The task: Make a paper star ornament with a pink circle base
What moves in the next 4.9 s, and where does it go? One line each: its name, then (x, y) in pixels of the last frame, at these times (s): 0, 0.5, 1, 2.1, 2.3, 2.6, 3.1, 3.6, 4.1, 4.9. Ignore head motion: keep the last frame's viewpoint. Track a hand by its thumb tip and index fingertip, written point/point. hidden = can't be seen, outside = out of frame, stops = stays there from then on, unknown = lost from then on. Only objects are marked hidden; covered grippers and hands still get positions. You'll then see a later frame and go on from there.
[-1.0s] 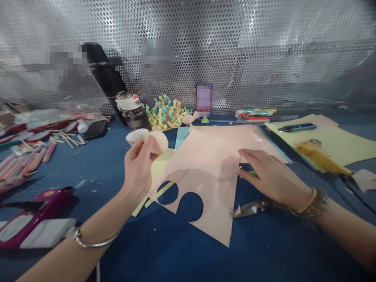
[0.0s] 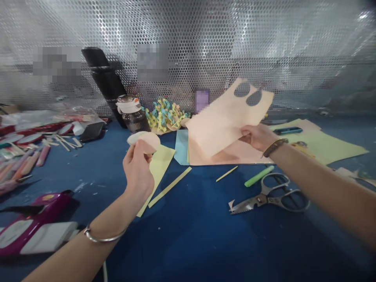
pink paper circle: (147, 143) (193, 166) (206, 186) (206, 186) (206, 186) (206, 186) (204, 185) (213, 171) stops
pink sheet with round cutouts: (229, 119) (223, 137) (221, 139) stops
wide yellow paper strip: (159, 168) (159, 168) (159, 168) (159, 168) (156, 189) (151, 187) (150, 187) (149, 188) (168, 184) (221, 183)
left hand: (145, 141)/(146, 146) (192, 163)/(191, 164) (204, 176)/(201, 174) (183, 178)/(182, 181) (176, 165)/(173, 163) (171, 164)/(160, 157) (170, 165)/(159, 154) (170, 166)/(160, 153) (177, 160)/(176, 156) (216, 223)/(211, 183)
right hand: (240, 119)/(238, 119) (242, 137)/(238, 137) (234, 173)/(225, 168) (232, 175)/(230, 177) (233, 175)/(230, 176) (231, 175)/(228, 177) (217, 206)/(204, 196) (220, 194)/(210, 181) (225, 187)/(226, 189) (236, 173)/(236, 177)

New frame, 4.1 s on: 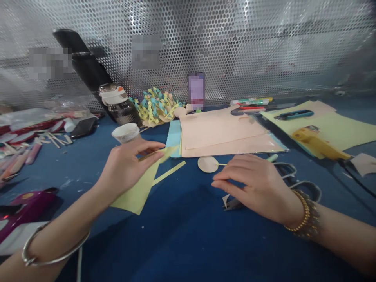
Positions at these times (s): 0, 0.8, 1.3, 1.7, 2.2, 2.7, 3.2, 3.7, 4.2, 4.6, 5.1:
wide yellow paper strip: (144, 180) (198, 177) (199, 184) (196, 187) (197, 188) (198, 190) (193, 187) (192, 187) (191, 188) (188, 189) (188, 190)
left hand: (162, 153)/(162, 148) (203, 224)/(197, 177) (184, 198)/(192, 196) (180, 203)/(185, 196) (178, 196)/(179, 200) (179, 196)/(178, 202) (175, 192)/(172, 201) (172, 190)/(167, 201) (168, 192)/(161, 203) (164, 192)/(151, 205) (162, 195)/(151, 204)
right hand: (214, 181)/(217, 183) (228, 165)/(227, 169) (230, 185)/(229, 187) (227, 185)/(222, 188) (224, 188)/(218, 188) (220, 188)/(217, 194) (210, 185)/(215, 190) (211, 183)/(220, 190) stops

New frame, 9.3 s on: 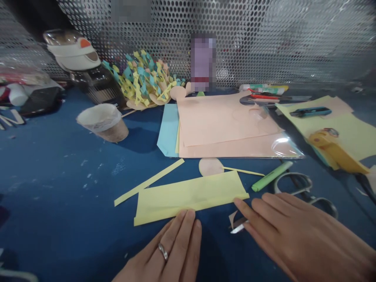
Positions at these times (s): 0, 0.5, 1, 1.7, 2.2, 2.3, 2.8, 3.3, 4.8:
wide yellow paper strip: (191, 197) (193, 195) (194, 198) (199, 192) (177, 184) (171, 159) (198, 175) (210, 174) (180, 173)
right hand: (259, 224)/(234, 207) (271, 225)/(249, 213) unknown

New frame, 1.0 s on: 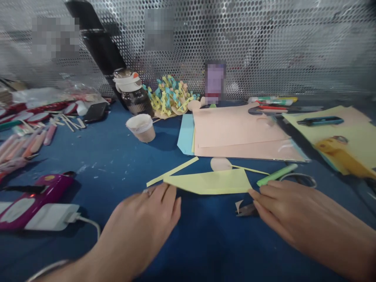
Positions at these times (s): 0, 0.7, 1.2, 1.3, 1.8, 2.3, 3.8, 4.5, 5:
metal scissors: (250, 210) (250, 210) (250, 210) (250, 210) (250, 210) (250, 210) (250, 210) (250, 171) (249, 171)
wide yellow paper strip: (207, 183) (210, 180) (193, 173) (190, 152) (211, 163) (219, 163) (197, 161) (187, 155) (183, 151)
left hand: (172, 201)/(172, 197) (183, 156)/(185, 156) (183, 172)/(185, 169) (176, 161)/(184, 159) (219, 179)/(220, 173) (223, 188)/(232, 169) (211, 180)/(202, 154) (201, 173)/(191, 147) (196, 167)/(190, 148)

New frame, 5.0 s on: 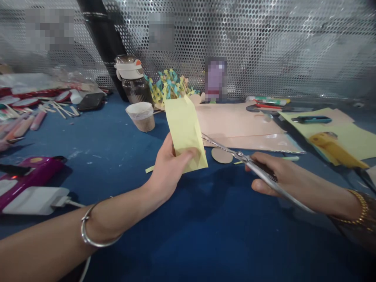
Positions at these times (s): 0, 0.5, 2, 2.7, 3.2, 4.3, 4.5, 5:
metal scissors: (248, 161) (250, 162) (265, 144) (263, 116) hidden (235, 151) (236, 152) (236, 155)
wide yellow paper strip: (186, 133) (182, 139) (200, 145) (208, 147) (167, 107) (172, 94) stops
left hand: (198, 150)/(192, 132) (190, 143)/(186, 129) (204, 156)/(206, 154) (209, 164)/(207, 175) (191, 130)/(184, 125) (201, 123)/(195, 114) stops
right hand: (244, 182)/(248, 172) (258, 190)/(252, 185) (260, 165)/(257, 167) (239, 134)/(247, 138) unknown

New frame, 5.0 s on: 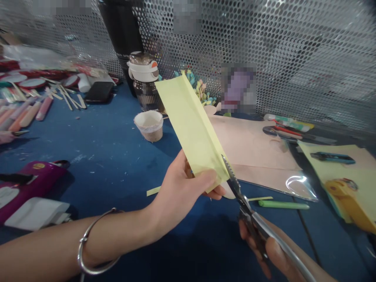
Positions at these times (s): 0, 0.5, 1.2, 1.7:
right hand: (260, 237)/(244, 241) (263, 243)/(244, 235) (256, 233)/(254, 249) (254, 232)/(261, 249)

